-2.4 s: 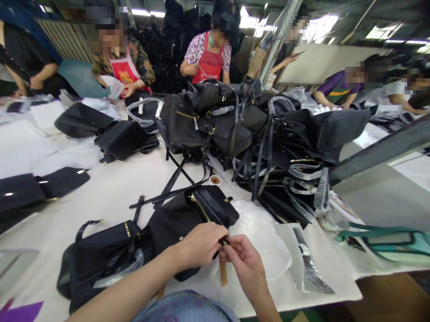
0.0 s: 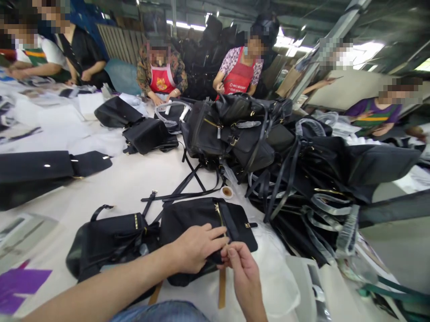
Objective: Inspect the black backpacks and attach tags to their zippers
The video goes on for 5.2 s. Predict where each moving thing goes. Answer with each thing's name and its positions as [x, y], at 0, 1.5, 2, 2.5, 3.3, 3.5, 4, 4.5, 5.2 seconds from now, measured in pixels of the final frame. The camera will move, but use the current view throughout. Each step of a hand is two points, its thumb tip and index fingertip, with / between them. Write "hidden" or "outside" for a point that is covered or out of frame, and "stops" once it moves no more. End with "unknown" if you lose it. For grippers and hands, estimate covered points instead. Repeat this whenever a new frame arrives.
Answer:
black backpack with gold zippers: [200, 228] [186, 239] [171, 236] [191, 244] [192, 244] [187, 239] [194, 242] [188, 249] [186, 250]
left hand: [208, 258]/[224, 250] [191, 229]/[192, 236] unknown
right hand: [229, 247]/[223, 255] [216, 213]/[216, 197] [139, 288]/[123, 271] [210, 220]/[212, 210] [201, 208]/[201, 213] [193, 217]/[197, 210] [260, 283]/[254, 288] unknown

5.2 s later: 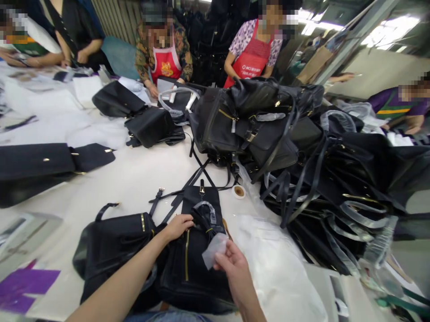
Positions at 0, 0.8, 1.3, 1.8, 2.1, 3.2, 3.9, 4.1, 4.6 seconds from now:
black backpack with gold zippers: [198, 258] [198, 254] [201, 257] [200, 255] [200, 255] [199, 258] [200, 260] [201, 258] [196, 238]
small translucent zipper wrap: [214, 250] [195, 225] [193, 228] [193, 229] [193, 226] [194, 223] [194, 224] [193, 222] [211, 213]
left hand: [193, 224]/[188, 227] [192, 225]/[188, 228] [192, 228]/[193, 226] [192, 228]/[192, 227] [190, 230]/[192, 228] [187, 231]/[187, 229] [188, 228]/[188, 230] [187, 228]/[188, 229] [201, 273]/[204, 267]
right hand: [216, 252]/[217, 242] [203, 251]/[205, 250] unknown

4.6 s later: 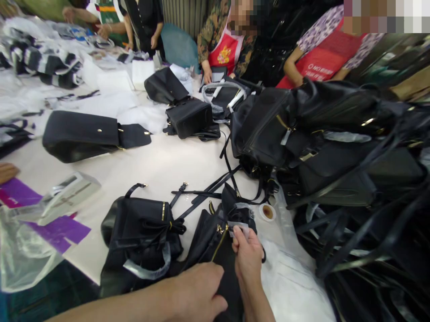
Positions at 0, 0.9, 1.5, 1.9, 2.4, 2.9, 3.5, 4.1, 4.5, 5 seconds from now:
black backpack with gold zippers: [216, 250] [216, 210] [224, 232] stops
small translucent zipper wrap: [239, 230] [216, 249] [215, 280] [215, 293] [223, 300] [226, 282] [221, 276] [222, 278] [220, 277] [221, 267]
left hand: [222, 300]/[224, 291] [219, 231]/[221, 224] [229, 273]/[220, 279] [228, 275]/[221, 273] [229, 274]/[222, 274] [228, 274]/[222, 276] [219, 275]/[220, 264] stops
right hand: [237, 225]/[238, 234] [218, 253]/[220, 253] [219, 274]/[219, 275] [216, 288]/[216, 291] [223, 297]/[224, 300] [228, 279]/[225, 281] [225, 277]/[223, 272] [231, 279]/[224, 273] [227, 273]/[223, 273] [224, 270]/[222, 270]

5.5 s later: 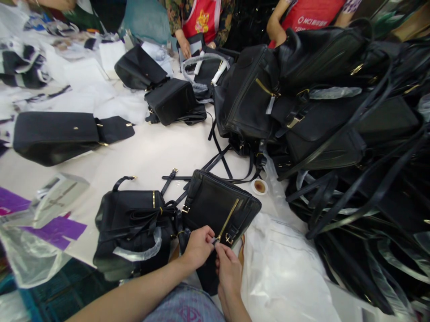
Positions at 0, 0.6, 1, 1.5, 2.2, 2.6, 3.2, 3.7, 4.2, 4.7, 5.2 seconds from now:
small translucent zipper wrap: [216, 241] [212, 252] [213, 254] [214, 251] [214, 250] [212, 252] [216, 252] [216, 252] [217, 252] [220, 251] [217, 251]
left hand: [211, 247]/[215, 241] [219, 248]/[217, 251] [223, 243]/[215, 250] [224, 238]/[216, 246] [223, 243]/[217, 247] [221, 250]/[213, 246] [216, 253]/[214, 242] [217, 246]/[217, 247] [223, 246]/[217, 246] [225, 245]/[219, 246] [225, 241]/[217, 248]

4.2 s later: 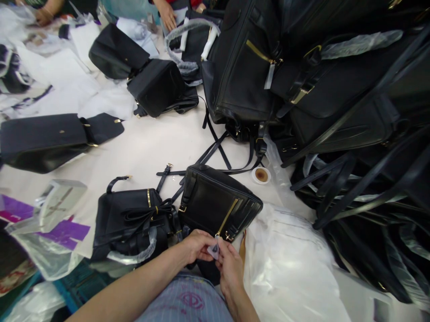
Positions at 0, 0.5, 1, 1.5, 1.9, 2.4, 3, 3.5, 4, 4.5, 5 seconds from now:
small translucent zipper wrap: [214, 250] [218, 249] [214, 248] [218, 242] [217, 243] [216, 247] [211, 239] [211, 239] [216, 249] [213, 243] [213, 246]
left hand: [220, 242]/[216, 242] [223, 242]/[217, 242] [223, 237]/[215, 243] [220, 237]/[216, 244] [221, 240]/[215, 243] [215, 253]/[215, 249] [221, 238]/[215, 236] [221, 240]/[216, 236] [224, 245]/[216, 248] [218, 242]/[213, 246] [219, 242]/[213, 248]
right hand: [220, 237]/[217, 244] [222, 246]/[218, 248] [212, 244]/[212, 252] [222, 239]/[218, 249] [218, 234]/[218, 247] [218, 232]/[220, 244] outside outside unknown

